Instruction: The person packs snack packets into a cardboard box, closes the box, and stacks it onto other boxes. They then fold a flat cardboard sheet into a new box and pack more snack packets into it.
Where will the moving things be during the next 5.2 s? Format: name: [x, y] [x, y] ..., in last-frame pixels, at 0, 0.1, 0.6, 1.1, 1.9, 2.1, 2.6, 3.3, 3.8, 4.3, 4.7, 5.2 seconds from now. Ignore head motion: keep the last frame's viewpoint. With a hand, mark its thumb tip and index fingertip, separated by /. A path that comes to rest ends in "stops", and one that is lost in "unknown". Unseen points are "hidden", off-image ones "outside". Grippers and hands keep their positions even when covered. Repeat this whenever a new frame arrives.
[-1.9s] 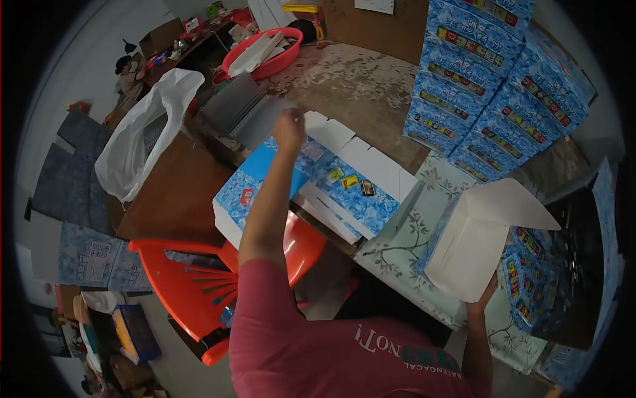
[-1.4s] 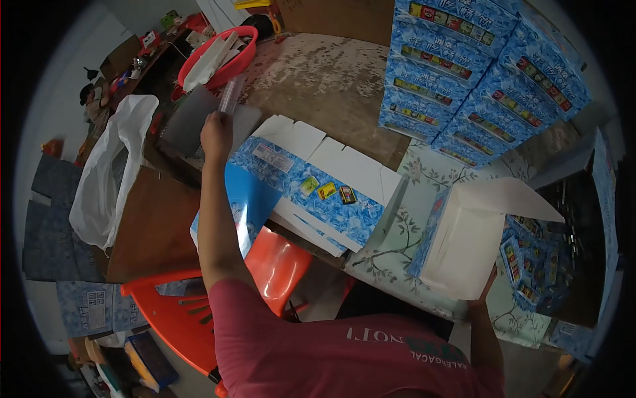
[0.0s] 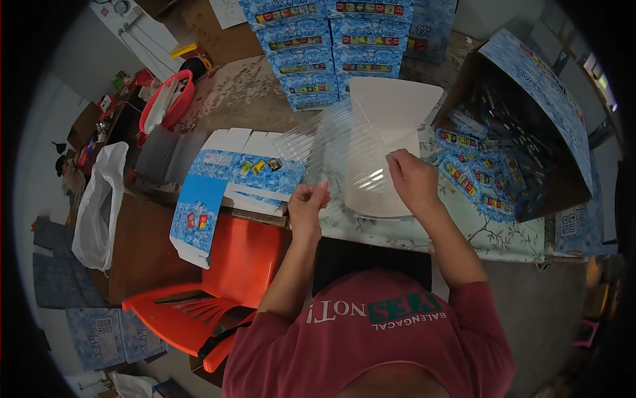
clear ribbed plastic insert: [350, 151] [387, 139] [380, 167] [368, 176] hidden hidden hidden hidden hidden hidden hidden hidden
clear ribbed plastic insert: [313, 149] [317, 174] [286, 117] [301, 109] [330, 102] hidden hidden hidden hidden hidden hidden hidden
bunch of blue snack packets: hidden hidden hidden hidden [448, 194] [445, 204] [442, 205] [441, 215] [444, 215] [447, 219] [454, 220] [444, 216]
left hand: [318, 183]/[316, 192] [294, 181]/[297, 191] [273, 127]/[264, 125] [277, 105]/[279, 102] [400, 206]/[408, 182] [433, 211]/[437, 187] [421, 207]/[428, 200] [422, 210]/[421, 203] [428, 214]/[429, 204] [428, 216]/[428, 209] [435, 218]/[435, 210] [426, 219]/[426, 213]
right hand: [390, 160]/[397, 161] [419, 159]/[425, 160] [405, 166]/[416, 168] [462, 175]/[472, 166] [452, 159]/[454, 143] [463, 168]/[463, 162] [438, 190]/[441, 189] [459, 216]/[456, 214] [442, 190]/[441, 182] [450, 208]/[450, 206] [481, 194]/[493, 192] [426, 166]/[436, 167]

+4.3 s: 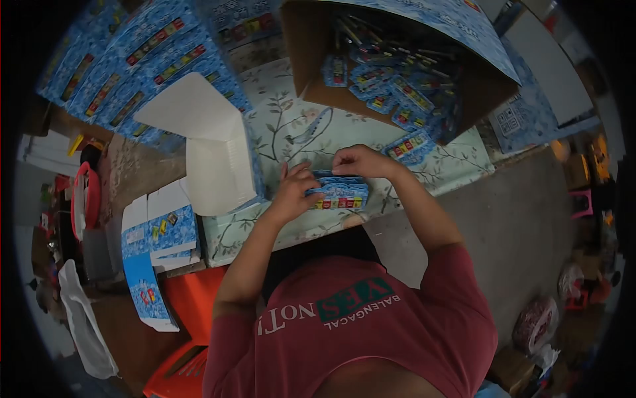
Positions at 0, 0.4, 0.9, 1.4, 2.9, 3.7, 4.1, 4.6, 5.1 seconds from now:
bunch of blue snack packets: [339, 192] [348, 189] [333, 191] [330, 187] [335, 195] [327, 179] [320, 146] [225, 190] [241, 194]
left hand: [319, 197]/[317, 190] [328, 196]/[324, 187] [318, 201]/[316, 195] [314, 200]/[310, 193] [316, 206]/[314, 198] [331, 195]/[296, 156] [228, 195]/[199, 183] [196, 200]/[202, 196] [200, 204]/[202, 199]
right hand: [340, 178]/[340, 174] [381, 138]/[395, 129] [305, 142]/[319, 136] [323, 93]/[328, 90] [348, 140]/[347, 126] [344, 210]/[334, 161] [322, 174]/[331, 136] [240, 206]/[224, 171] [205, 194]/[222, 186]

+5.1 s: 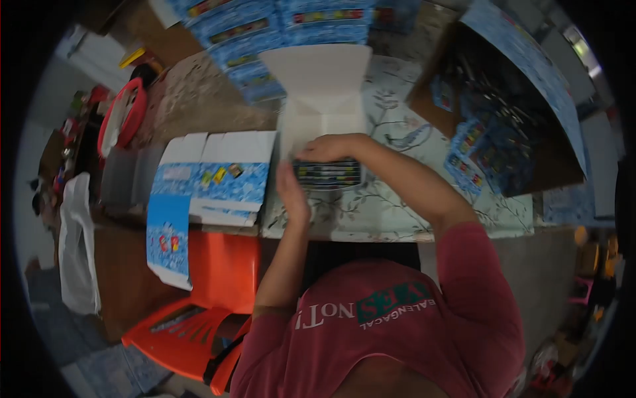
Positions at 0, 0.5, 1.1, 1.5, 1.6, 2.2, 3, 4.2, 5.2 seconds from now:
bunch of blue snack packets: hidden [461, 173] [434, 185] [419, 197] [413, 198] [407, 180] [405, 187] [426, 188] [438, 196]
left hand: [285, 167]/[282, 162] [351, 194]/[351, 172] [435, 189]/[439, 170] [423, 207]/[425, 187] [414, 205]/[412, 188] [419, 185]/[411, 171] [392, 191]/[394, 190] [406, 189]/[406, 184] [418, 202]/[420, 194]
right hand: [295, 159]/[307, 157] [495, 171]/[506, 168] [457, 180]/[462, 170] [445, 152]/[450, 142] [446, 141]/[452, 132] [430, 141]/[436, 127] [435, 162]/[429, 156] [420, 146]/[422, 140] [425, 164]/[429, 160]

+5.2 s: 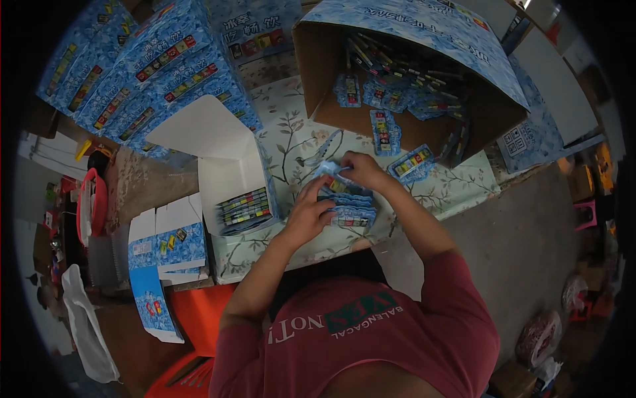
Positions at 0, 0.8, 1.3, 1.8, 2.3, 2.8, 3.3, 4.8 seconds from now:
bunch of blue snack packets: [348, 204] [330, 213] [267, 164] [219, 173] [235, 182] stops
left hand: [334, 215]/[333, 208] [327, 233]/[319, 217] [267, 304]/[262, 288] [249, 338]/[241, 333] [235, 344]/[228, 337] [241, 345]/[233, 338] [323, 371]/[322, 365] [334, 184]/[323, 179]
right hand: [338, 173]/[343, 167] [334, 219]/[335, 198] [279, 191]/[287, 157] [235, 179]/[222, 156] [230, 188]/[222, 168] [227, 202]/[227, 179] [354, 117]/[358, 106] [361, 180]/[359, 178]

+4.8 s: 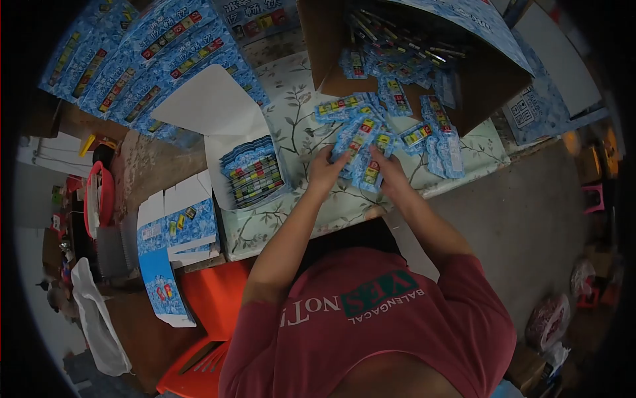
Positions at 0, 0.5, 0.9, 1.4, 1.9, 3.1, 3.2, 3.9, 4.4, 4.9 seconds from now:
bunch of blue snack packets: [358, 144] [336, 152] [355, 189] [345, 190] [339, 201] [343, 205] [341, 205] [331, 204] [349, 200] [332, 197]
left hand: [345, 151]/[334, 148] [321, 163]/[317, 162] [340, 192]/[336, 184] [326, 205]/[324, 194] [323, 214]/[321, 206] [322, 216]/[319, 210] [320, 217]/[317, 210] [313, 218]/[306, 210] [331, 210]/[328, 204] [325, 206]/[310, 190]
right hand: [373, 146]/[370, 146] [367, 160]/[377, 140] [364, 131]/[372, 117] [369, 172]/[367, 168] [374, 109]/[381, 96] [340, 176]/[336, 163] [355, 166]/[354, 155] [370, 154]/[367, 138] [317, 165]/[305, 141] [349, 209]/[343, 184]

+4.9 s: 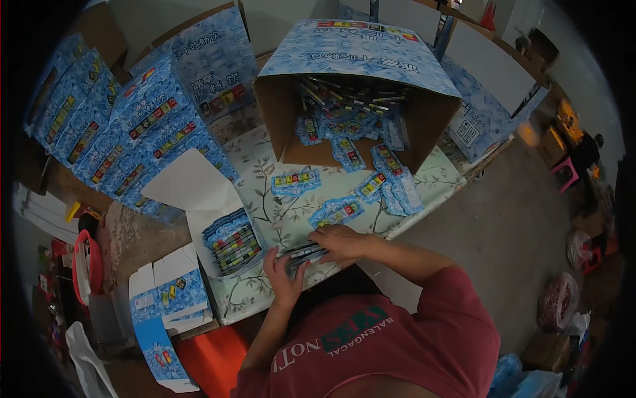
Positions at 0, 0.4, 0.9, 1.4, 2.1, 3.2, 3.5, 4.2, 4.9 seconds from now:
blue display box with white interior: [226, 233] [226, 233] [224, 230] [222, 228] [256, 230] [256, 228] [258, 228] [258, 227] [256, 240]
bunch of blue snack packets: [305, 255] [306, 244] [193, 204] [250, 212] [250, 212] [250, 212] [250, 212] [250, 212] hidden
left hand: [300, 263]/[285, 251] [313, 253]/[278, 232] [201, 251]/[192, 242] [203, 245]/[204, 257] [225, 245]/[221, 251] [205, 237]/[206, 214] [230, 204]/[228, 202] [224, 217]/[222, 208] [268, 281]/[254, 257]
right hand: [322, 262]/[313, 241] [322, 255]/[312, 233] [203, 213]/[194, 189] [245, 216]/[259, 215] [283, 197]/[295, 204] [262, 184]/[264, 186] [258, 192]/[263, 183] [262, 193]/[263, 180] [291, 265]/[276, 244]

